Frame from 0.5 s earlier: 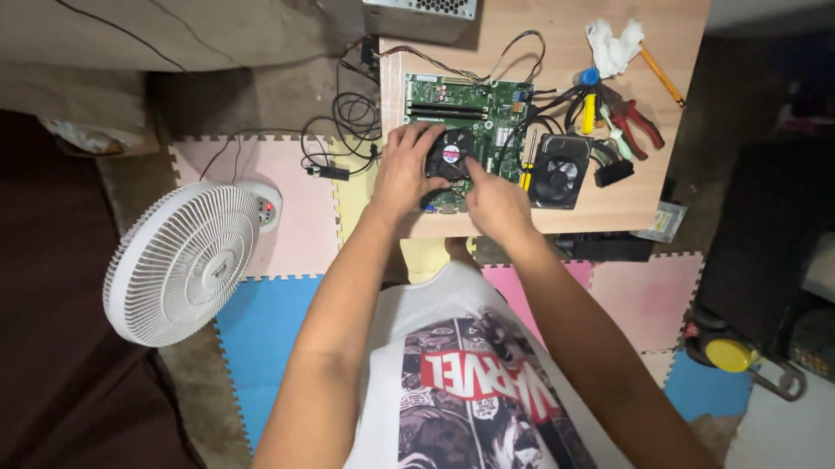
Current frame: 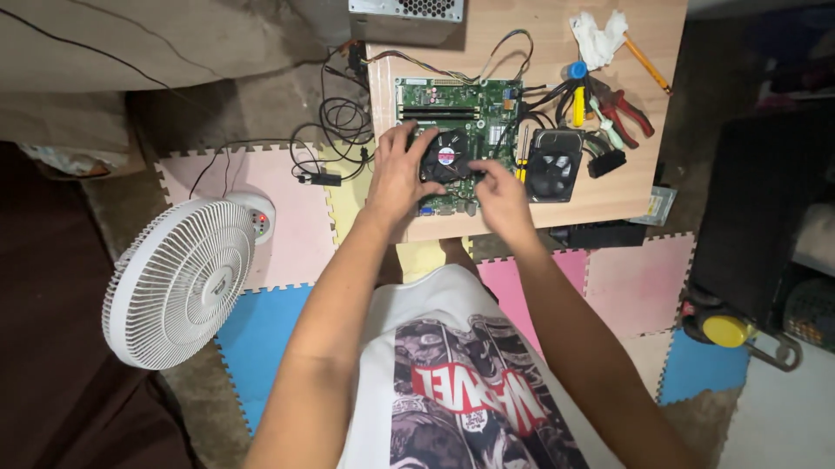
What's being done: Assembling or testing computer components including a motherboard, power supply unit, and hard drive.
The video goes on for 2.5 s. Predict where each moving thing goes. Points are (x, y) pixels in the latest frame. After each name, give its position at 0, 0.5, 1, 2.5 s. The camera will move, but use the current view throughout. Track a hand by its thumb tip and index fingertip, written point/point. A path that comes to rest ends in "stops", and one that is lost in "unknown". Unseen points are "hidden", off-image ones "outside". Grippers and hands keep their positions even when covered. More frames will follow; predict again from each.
left hand: (440, 195)/(432, 129) (385, 199)/(351, 153) (390, 129)/(393, 123) (424, 229)/(429, 202)
right hand: (481, 186)/(473, 167) (471, 182)/(465, 167) (480, 191)/(473, 176) (606, 232)/(608, 222)

